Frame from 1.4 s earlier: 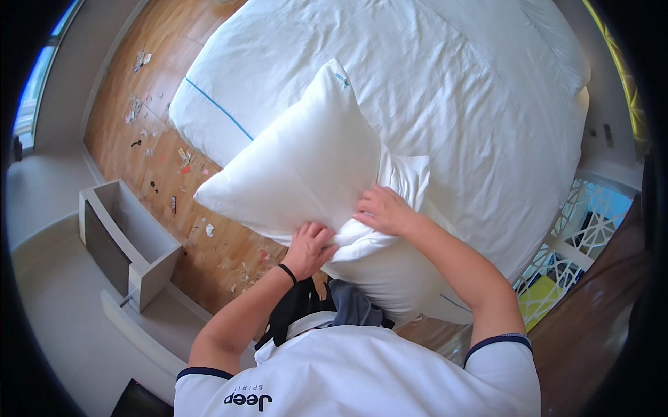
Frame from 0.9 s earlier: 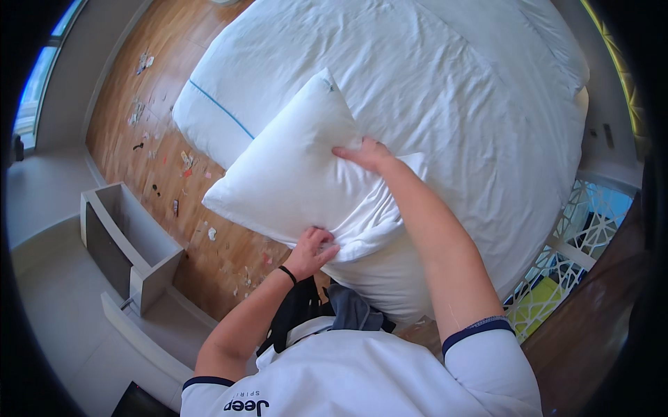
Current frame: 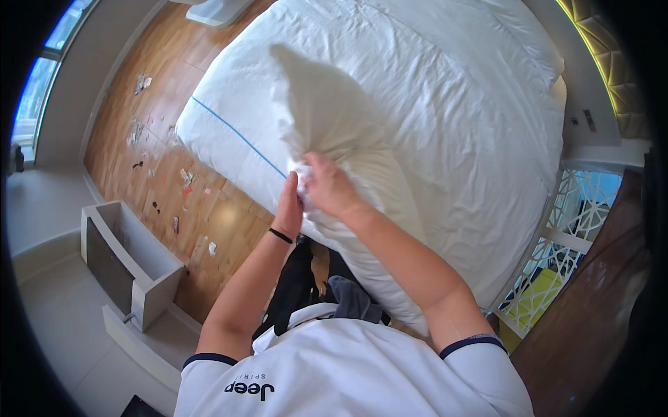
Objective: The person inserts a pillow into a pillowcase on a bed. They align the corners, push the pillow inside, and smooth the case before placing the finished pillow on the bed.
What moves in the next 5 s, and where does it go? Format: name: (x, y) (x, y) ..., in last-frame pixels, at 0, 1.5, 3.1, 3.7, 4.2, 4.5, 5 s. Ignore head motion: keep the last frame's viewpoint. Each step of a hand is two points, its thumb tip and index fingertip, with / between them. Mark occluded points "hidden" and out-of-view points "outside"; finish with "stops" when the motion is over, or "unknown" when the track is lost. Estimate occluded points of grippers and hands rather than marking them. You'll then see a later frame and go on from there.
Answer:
white pillowcase: (324, 117) (293, 147) (326, 159) (317, 153) (338, 137) (346, 108) (285, 136)
cream pillow: (376, 219) (372, 249) (381, 266) (376, 263) (393, 257) (423, 212) (366, 235)
left hand: (292, 172)/(309, 174) (336, 214)/(338, 207) (353, 246)/(356, 236) (349, 217)/(348, 210) (363, 209)/(338, 182) (334, 182)/(337, 179) (296, 190)/(295, 200)
right hand: (306, 175)/(310, 162) (359, 184)/(357, 179) (400, 201)/(396, 195) (361, 145)/(382, 152) (361, 149)/(379, 149) (333, 190)/(345, 175) (351, 165)/(346, 158)

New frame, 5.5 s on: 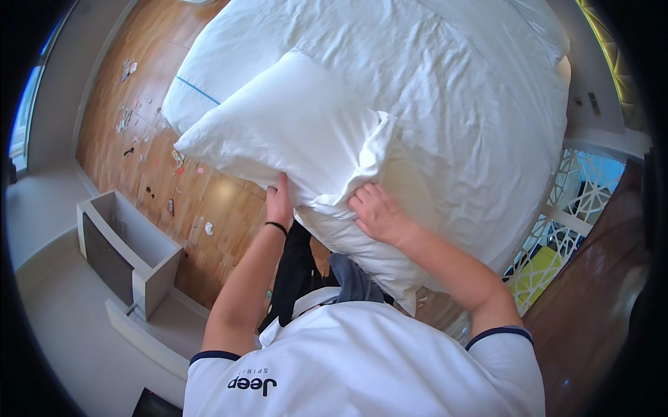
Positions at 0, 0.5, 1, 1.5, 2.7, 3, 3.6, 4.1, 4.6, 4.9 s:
white pillowcase: (292, 130) (295, 130) (316, 151) (317, 155) (332, 153) (334, 164) (336, 170) (332, 172) (334, 180) (325, 191)
cream pillow: (376, 240) (387, 234) (396, 260) (391, 272) (391, 263) (383, 270) (382, 273) (390, 277) (380, 275) (394, 252)
left hand: (286, 173)/(279, 179) (343, 207)/(334, 192) (353, 249)/(354, 235) (374, 251)/(370, 242) (380, 219)/(374, 217) (363, 249)/(362, 219) (359, 245)/(357, 239) (368, 212)/(370, 180) (381, 186)/(387, 157) (364, 198)/(367, 169)
right hand: (357, 217)/(355, 205) (371, 163)/(361, 147) (384, 247)/(389, 239) (385, 194)/(395, 192) (410, 232)/(408, 218) (390, 239)/(393, 238) (393, 203)/(405, 202) (403, 198)/(404, 200) (396, 211)/(414, 215) (379, 203)/(392, 212)

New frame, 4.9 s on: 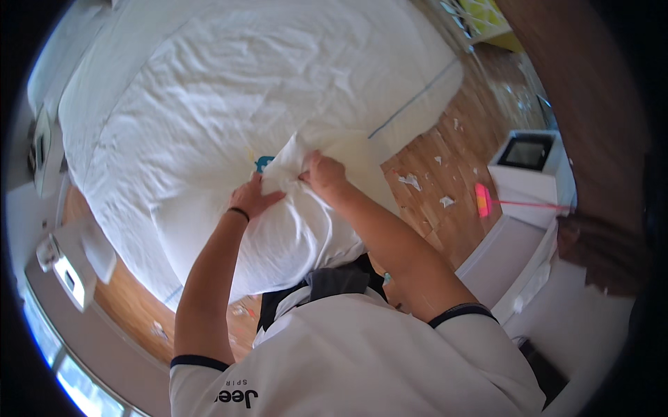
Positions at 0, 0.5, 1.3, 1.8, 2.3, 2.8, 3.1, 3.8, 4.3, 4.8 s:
white pillowcase: (266, 229) (257, 228) (246, 247) (274, 240) (263, 250) (263, 245) (247, 234) (228, 224) (266, 202) (260, 169)
cream pillow: (355, 172) (306, 128) (318, 135) (332, 136) (332, 153) (332, 141) (323, 138) (305, 128) (306, 109) (303, 100)
left hand: (282, 194)/(260, 179) (246, 220)/(228, 205) (300, 239)/(292, 226) (296, 192)/(299, 169) (273, 203)/(283, 193) (275, 201)/(272, 185) (274, 188)/(280, 178) (273, 204)/(274, 182) (286, 156)/(283, 139) (257, 158)/(242, 135)
right hand: (296, 177)/(312, 161) (314, 147)/(317, 136) (329, 165)/(330, 149) (324, 181)/(330, 172) (303, 220)/(307, 197) (318, 193)/(315, 182) (311, 218)/(308, 205) (301, 187)/(303, 184) (311, 146)/(308, 155) (300, 95)/(295, 102)

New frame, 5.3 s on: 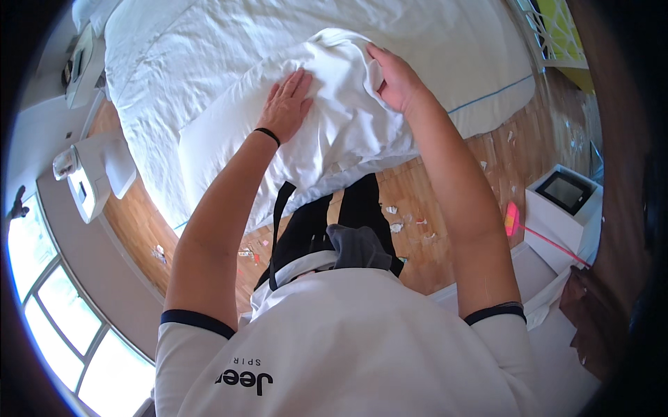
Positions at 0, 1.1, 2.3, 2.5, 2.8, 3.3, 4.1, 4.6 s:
white pillowcase: (297, 130) (316, 124) (293, 152) (305, 150) (308, 153) (311, 155) (318, 147) (314, 147)
cream pillow: (365, 83) (404, 88) (400, 101) (403, 98) (403, 100) (403, 102) (411, 99) (406, 102)
left hand: (310, 103)/(308, 77) (383, 152)/(412, 142) (381, 155)/(382, 151) (390, 142)/(392, 142) (388, 144)/(387, 141) (381, 150)/(392, 146) (387, 117)/(390, 120) (371, 102)/(376, 102)
right hand: (371, 42)/(358, 48) (400, 174)/(391, 167) (369, 175)/(369, 175) (366, 175)/(361, 180) (384, 171)/(370, 172) (360, 169)/(359, 163) (376, 151)/(372, 148) (391, 160)/(379, 157)

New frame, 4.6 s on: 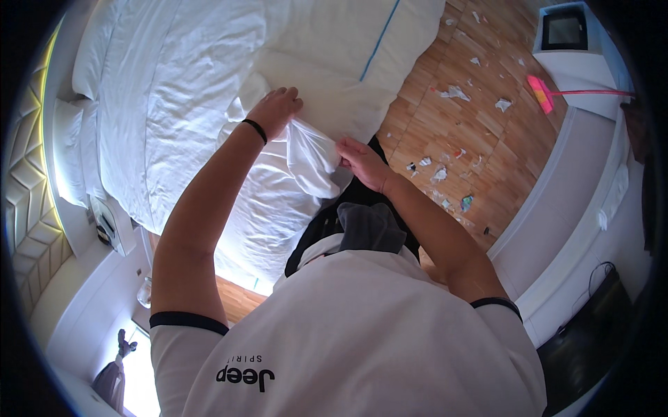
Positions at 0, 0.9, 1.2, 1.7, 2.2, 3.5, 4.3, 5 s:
white pillowcase: (271, 182) (262, 174) (264, 192) (275, 182) (273, 182) (280, 164) (281, 159) (207, 230)
cream pillow: (313, 89) (311, 95) (311, 91) (312, 83) (319, 85) (309, 75) (270, 79) (175, 113)
left hand: (289, 113)/(293, 109) (304, 185)/(308, 180) (306, 144)/(316, 133) (318, 134)/(330, 126) (325, 162)/(349, 134) (337, 105)/(336, 100) (253, 142)/(234, 144) (246, 188)/(221, 179)
right hand: (338, 144)/(330, 148) (350, 128)/(343, 135) (331, 155)/(328, 158) (329, 162)/(323, 156) (347, 145)/(339, 148) (352, 141)/(352, 130) (324, 62)/(325, 57) (205, 38)/(214, 66)

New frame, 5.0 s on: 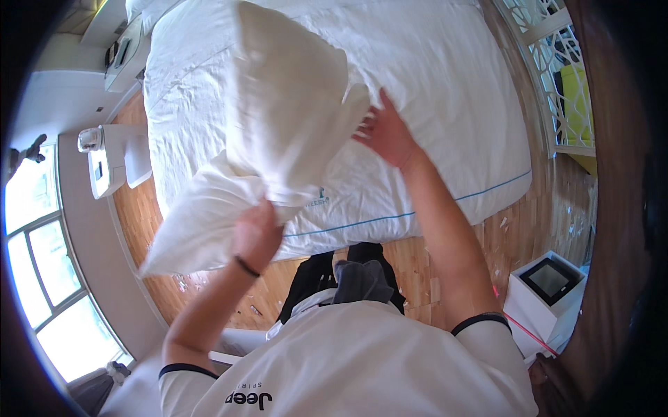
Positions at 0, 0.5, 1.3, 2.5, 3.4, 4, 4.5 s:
white pillowcase: (219, 214) (263, 226) (288, 228) (273, 219) (276, 206) (284, 217) (302, 222)
cream pillow: (292, 99) (372, 171) (355, 207) (358, 201) (368, 210) (375, 207) (386, 211)
left hand: (278, 218)/(269, 193) (366, 207)/(372, 191) (353, 153)/(343, 135) (363, 150)/(365, 149) (373, 177)/(378, 172) (364, 160)/(367, 154) (369, 181)/(371, 182)
right hand: (381, 90)/(353, 104) (431, 136)/(437, 133) (385, 189)/(385, 164) (377, 183)/(383, 164) (379, 192)/(370, 177) (378, 168)/(386, 164) (395, 175)/(399, 177)

